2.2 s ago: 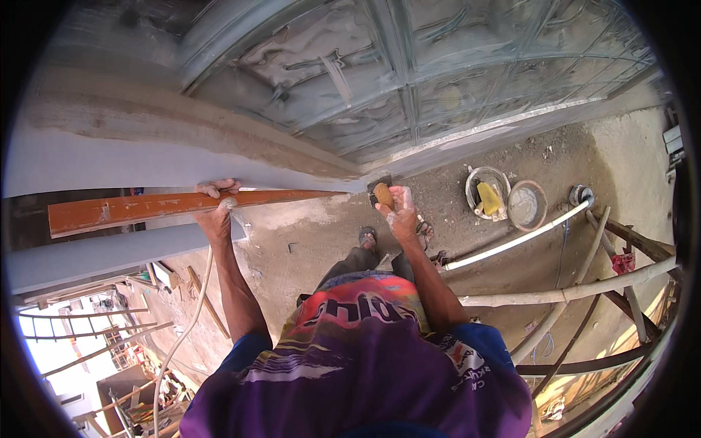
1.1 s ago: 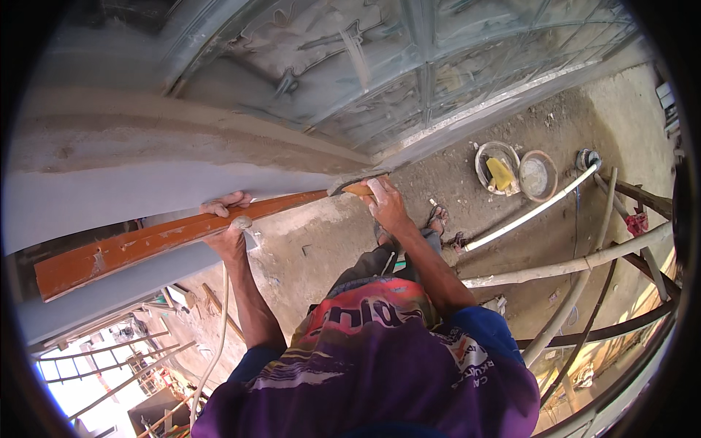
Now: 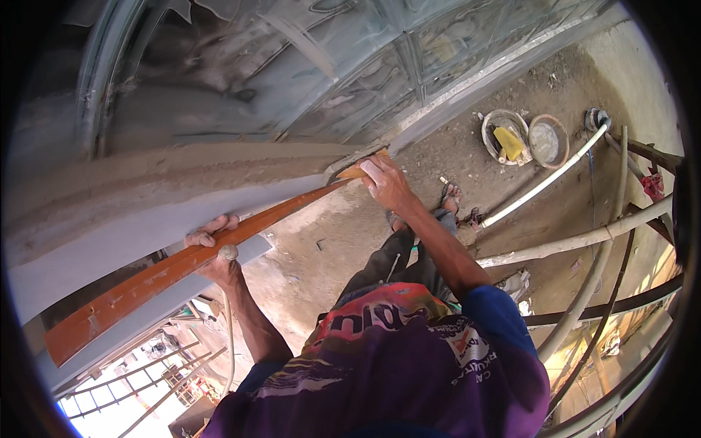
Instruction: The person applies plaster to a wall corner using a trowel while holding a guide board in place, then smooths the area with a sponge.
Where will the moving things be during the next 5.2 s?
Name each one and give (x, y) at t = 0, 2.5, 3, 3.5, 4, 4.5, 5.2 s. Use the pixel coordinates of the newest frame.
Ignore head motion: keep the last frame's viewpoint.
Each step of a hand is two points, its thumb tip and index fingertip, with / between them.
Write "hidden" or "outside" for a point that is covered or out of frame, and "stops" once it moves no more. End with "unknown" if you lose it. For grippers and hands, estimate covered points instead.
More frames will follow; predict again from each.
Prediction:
long orange guide board: (206, 251) hidden hidden (279, 201) (290, 205) (296, 200) (277, 193)
wooden-handled plastering trowel: (355, 168) (546, 145) (546, 145) (546, 145) (546, 145) (546, 145) hidden
yellow sponge: (508, 142) (511, 136) (517, 115) (483, 108) (323, 65) (336, 137) outside
right hand: (366, 179)/(362, 167) (516, 139)/(520, 137) (526, 130)/(520, 117) (489, 146)/(480, 109) (353, 161)/(367, 157) (367, 158)/(354, 159) (284, 187)/(235, 227)

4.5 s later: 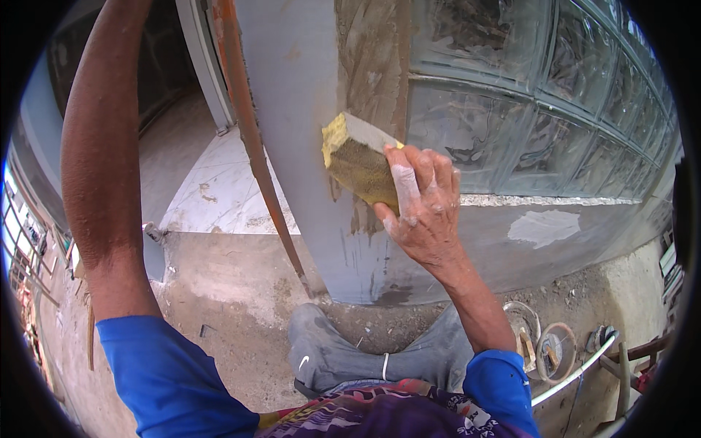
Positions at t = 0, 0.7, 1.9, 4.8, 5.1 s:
long orange guide board: (250, 131) (251, 83) (242, 32) hidden (233, 107)
yellow sponge: (361, 162) outside (369, 3) (422, 232) (450, 167)

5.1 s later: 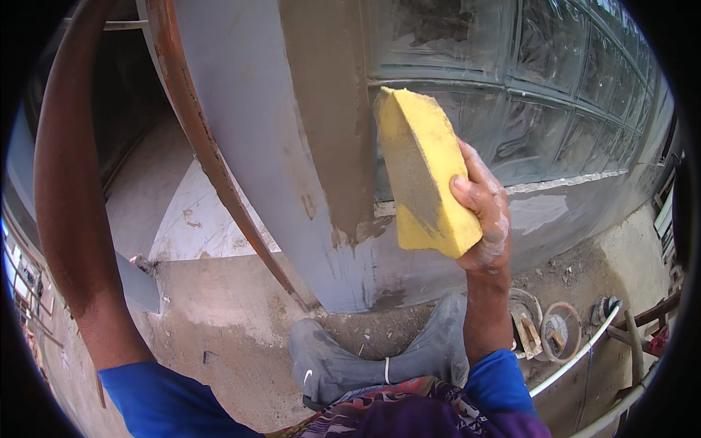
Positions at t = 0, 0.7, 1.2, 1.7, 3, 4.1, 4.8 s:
long orange guide board: (197, 137) (169, 63) (178, 55) (179, 26) (181, 61) (162, 80) (188, 112)
yellow sponge: (425, 173) outside (411, 183) hidden (392, 24) (356, 101) (479, 282)

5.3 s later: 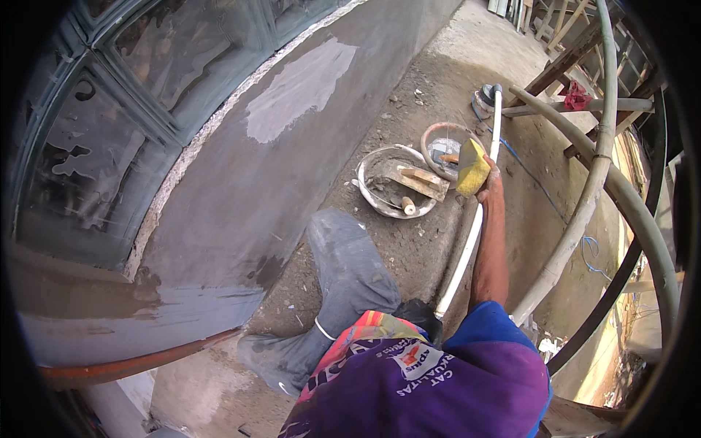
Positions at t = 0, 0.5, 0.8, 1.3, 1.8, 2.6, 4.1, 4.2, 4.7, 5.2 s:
yellow sponge: (472, 168) (445, 149) (445, 149) (445, 149) (445, 149) (445, 149) hidden hidden hidden hidden
right hand: (486, 153)/(476, 153) (465, 185)/(456, 197) (455, 261)/(445, 269) (484, 87)/(475, 103) (589, 297)/(574, 278) unknown

